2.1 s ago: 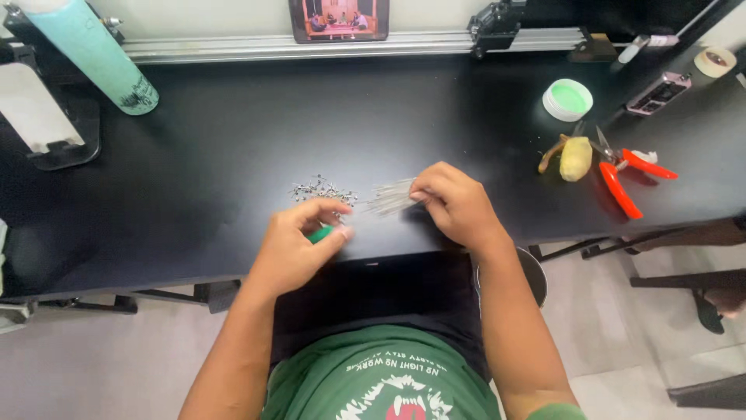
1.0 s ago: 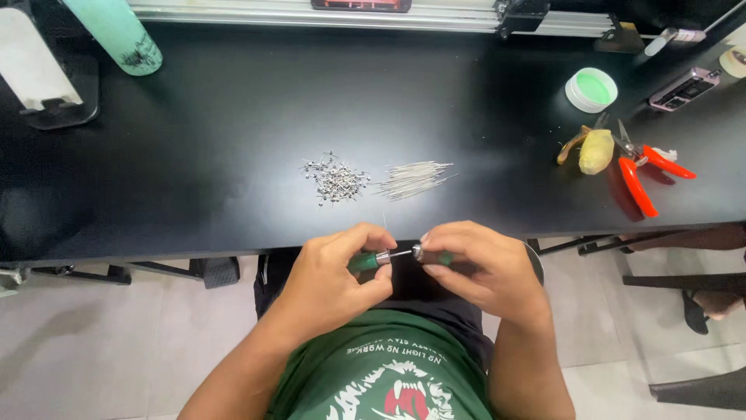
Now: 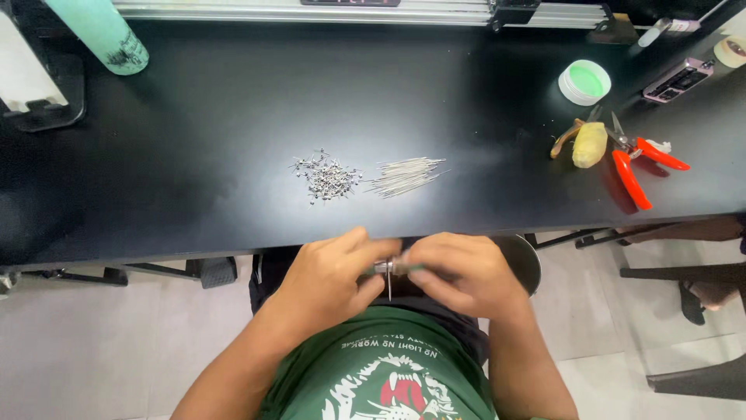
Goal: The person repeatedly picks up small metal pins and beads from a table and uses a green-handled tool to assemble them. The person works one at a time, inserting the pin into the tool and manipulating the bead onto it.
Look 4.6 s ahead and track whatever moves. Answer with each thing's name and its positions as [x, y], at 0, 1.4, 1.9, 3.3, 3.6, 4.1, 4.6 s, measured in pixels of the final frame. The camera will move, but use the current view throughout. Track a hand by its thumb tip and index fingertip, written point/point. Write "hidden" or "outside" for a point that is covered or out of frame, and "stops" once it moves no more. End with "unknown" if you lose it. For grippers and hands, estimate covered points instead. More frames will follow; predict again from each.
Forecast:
green-handled tool with thin metal rod: [375, 268] [333, 224] [314, 238] [371, 275] [367, 262] [370, 270] [381, 264]
green-handled tool with metal socket: [409, 268] [473, 188] hidden hidden [434, 240] [405, 264] [410, 258]
thin metal pin: hidden hidden hidden [402, 269] [387, 247] [394, 264] [389, 274]
left hand: [374, 268]/[394, 251] [353, 230]/[349, 176] [348, 232]/[346, 208] [393, 283]/[410, 265] [384, 275]/[392, 244] [388, 277]/[399, 254] [373, 263]/[389, 256]
right hand: [410, 270]/[405, 267] [449, 191]/[442, 174] [419, 178]/[422, 177] [410, 252]/[410, 247] [430, 249]/[415, 221] [415, 272]/[414, 283] [413, 263]/[404, 244]

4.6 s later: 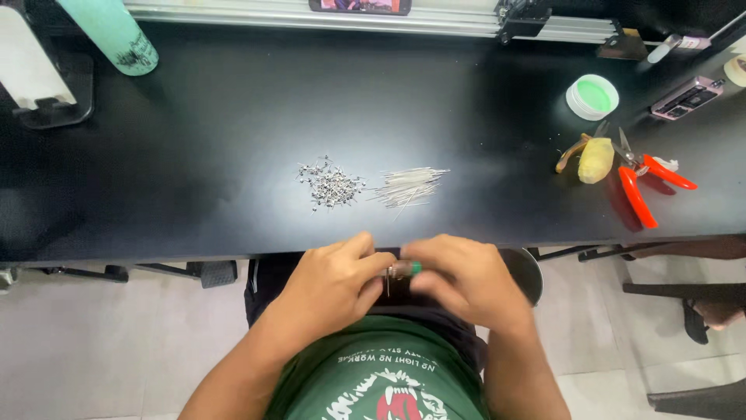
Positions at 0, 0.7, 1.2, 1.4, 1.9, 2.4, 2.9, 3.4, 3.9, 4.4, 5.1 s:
green-handled tool with thin metal rod: [380, 273] [377, 272] [365, 270] [329, 235] [325, 245] [381, 276] [368, 307] [370, 308] [378, 319] [373, 300] [371, 305]
green-handled tool with metal socket: [409, 268] [404, 269] [404, 265] [451, 215] hidden hidden hidden [436, 307] [422, 321] [413, 298] [408, 310]
thin metal pin: [388, 283] [388, 270] [385, 266] hidden hidden hidden hidden hidden hidden hidden hidden
thin metal pin: hidden hidden hidden hidden hidden [406, 253] [398, 300] [391, 273] [403, 342] [392, 305] [387, 308]
left hand: [372, 271]/[389, 264] [374, 274]/[392, 260] [373, 279]/[388, 229] [349, 244]/[339, 183] [358, 241]/[357, 216] [386, 277]/[401, 259] [389, 319]/[408, 302] [388, 319]/[395, 295] [395, 333]/[398, 304] [384, 299]/[406, 269] [374, 307]/[389, 300]
right hand: [413, 274]/[404, 254] [412, 249]/[414, 284] [406, 266]/[395, 263] [436, 227]/[427, 195] [418, 185]/[420, 187] [422, 233]/[422, 238] [413, 272]/[414, 277] [433, 314]/[430, 304] [424, 323]/[423, 317] [415, 305]/[405, 286] [407, 319]/[398, 306]

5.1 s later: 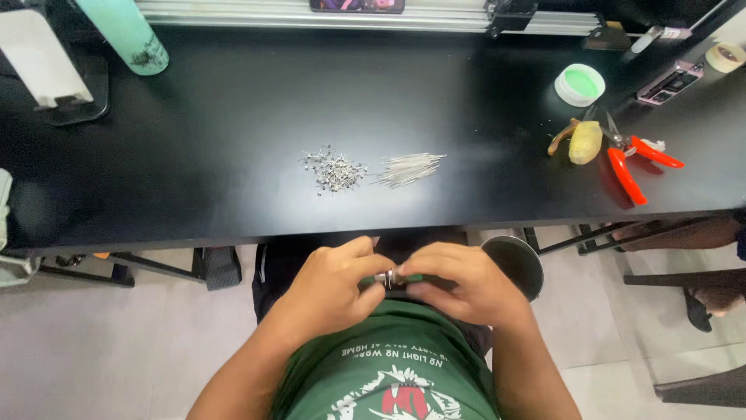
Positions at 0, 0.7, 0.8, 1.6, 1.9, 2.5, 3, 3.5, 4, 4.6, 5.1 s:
green-handled tool with thin metal rod: [374, 278] [300, 188] [299, 197] [381, 263] [372, 281] [370, 270] [376, 280] [384, 271] [375, 271] [374, 270] [309, 189]
green-handled tool with metal socket: [409, 278] hidden hidden hidden hidden [434, 263] [414, 278] [411, 271] [407, 269] [406, 269] hidden
thin metal pin: hidden hidden hidden hidden [402, 275] [385, 241] [400, 263] [394, 282] [395, 263] [394, 268] hidden
left hand: [377, 280]/[391, 273] [325, 183]/[305, 163] [329, 191]/[309, 170] [387, 268]/[400, 250] [394, 287]/[409, 265] [391, 279]/[392, 255] [391, 290]/[399, 265] [381, 272]/[392, 265] [380, 273]/[402, 240] [380, 276]/[395, 231] [336, 189]/[317, 158]
right hand: [409, 286]/[399, 274] [436, 185]/[430, 169] [426, 182]/[423, 170] [419, 194]/[424, 200] [410, 252]/[416, 253] [431, 272]/[425, 255] [429, 282]/[419, 292] [418, 275]/[411, 266] [411, 260]/[410, 273] [410, 257]/[397, 266] [437, 176]/[432, 166]

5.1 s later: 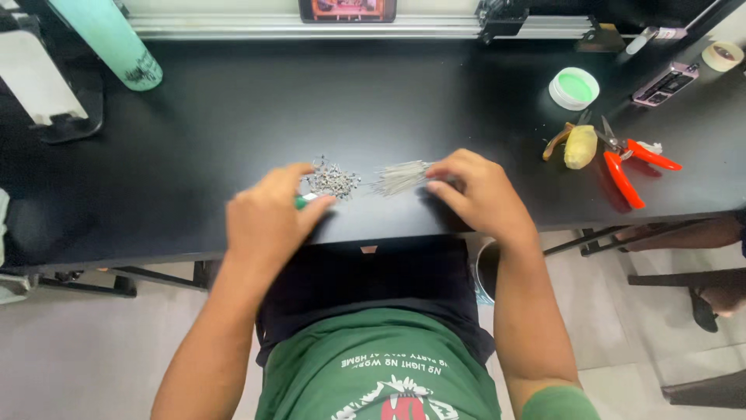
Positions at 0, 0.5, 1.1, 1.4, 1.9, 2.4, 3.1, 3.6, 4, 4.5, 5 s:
green-handled tool with thin metal rod: [303, 201] [334, 260] [371, 275] [365, 283] [361, 270] [373, 278] [376, 273] [370, 276] [361, 264] [303, 213] [351, 259]
green-handled tool with metal socket: hidden hidden hidden hidden [420, 261] [408, 276] [403, 272] [404, 270] [429, 240] hidden hidden
thin metal pin: hidden hidden [404, 248] [398, 269] [375, 240] [392, 259] [383, 282] [387, 273] [380, 259] hidden hidden
left hand: [330, 200]/[310, 170] [360, 257]/[365, 240] [378, 279]/[394, 260] [386, 289]/[401, 270] [381, 279]/[381, 259] [386, 285]/[382, 262] [369, 274]/[383, 266] [373, 281]/[393, 255] [374, 281]/[381, 216] [335, 207]/[321, 179] [374, 257]/[379, 237]
right hand: [431, 185]/[426, 175] [415, 181]/[418, 174] [415, 225]/[420, 231] [408, 246]/[412, 253] [416, 269]/[413, 256] [416, 257]/[425, 292] [406, 282]/[396, 269] [403, 269]/[398, 266] [429, 249]/[416, 231] [414, 183]/[416, 180] [418, 173]/[419, 177]

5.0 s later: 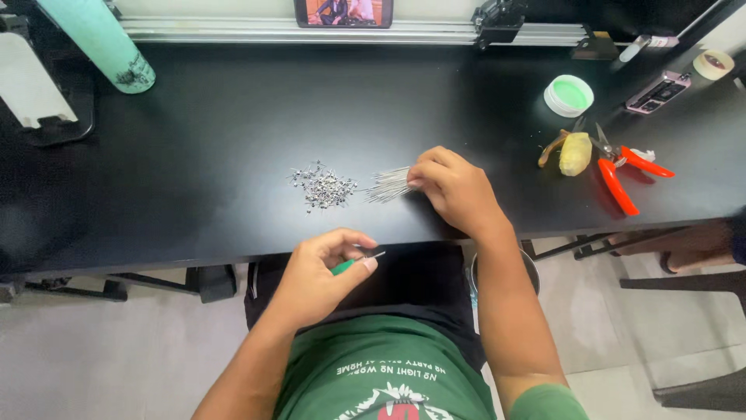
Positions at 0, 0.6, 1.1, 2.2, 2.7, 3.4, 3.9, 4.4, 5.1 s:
green-handled tool with thin metal rod: [345, 266] [361, 287] [355, 277] [368, 281] [361, 276] [361, 275] [292, 205] [331, 261] [353, 271]
green-handled tool with metal socket: hidden hidden [420, 259] [400, 278] [397, 270] [397, 269] hidden hidden hidden
thin metal pin: hidden [388, 280] [372, 260] [380, 293] [379, 267] [379, 272] hidden hidden hidden
left hand: [368, 264]/[373, 244] [382, 294]/[397, 276] [373, 286]/[374, 257] [369, 284]/[379, 278] [366, 280]/[386, 246] [364, 285]/[378, 233] [315, 203]/[300, 183] [359, 257]/[361, 240] [374, 270]/[382, 259]
right hand: [413, 179]/[414, 182] [393, 259]/[400, 265] [418, 269]/[408, 249] [403, 278]/[395, 272] [398, 267]/[394, 267] [402, 271]/[392, 265] [425, 192]/[419, 182] [411, 186]/[414, 185] [409, 183]/[414, 186]

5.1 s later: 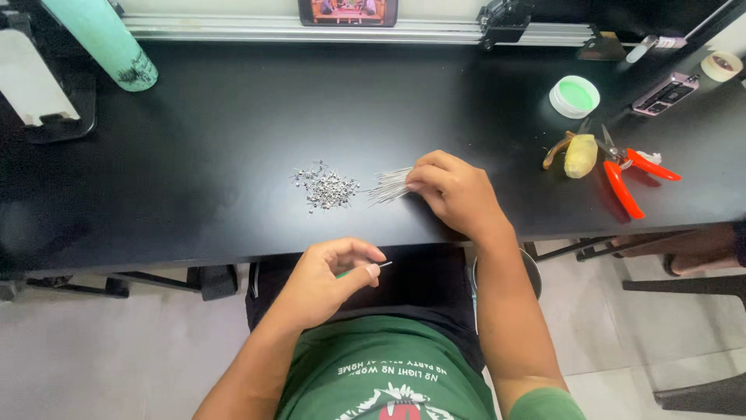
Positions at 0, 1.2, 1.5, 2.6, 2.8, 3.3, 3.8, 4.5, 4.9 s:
green-handled tool with thin metal rod: [353, 272] [358, 278] [359, 287] [366, 284] [372, 283] [360, 275] [284, 197] [370, 277] [361, 287]
green-handled tool with metal socket: hidden [413, 267] [396, 282] [401, 279] [400, 281] [413, 265] hidden hidden hidden
thin metal pin: hidden [377, 261] [382, 267] [384, 280] [381, 285] [379, 272] hidden hidden hidden
left hand: [375, 271]/[383, 259] [377, 286]/[377, 261] [376, 293]/[384, 272] [372, 289]/[393, 257] [369, 286]/[381, 280] [373, 295]/[378, 225] [310, 196]/[293, 168] [375, 282]/[390, 261] [382, 294]/[398, 272]
right hand: [411, 183]/[416, 186] [410, 275]/[408, 263] [409, 286]/[405, 296] [408, 262]/[412, 292] [399, 296]/[393, 277] [420, 269]/[405, 252] [421, 192]/[417, 180] [411, 221]/[414, 222] [400, 255]/[402, 260]

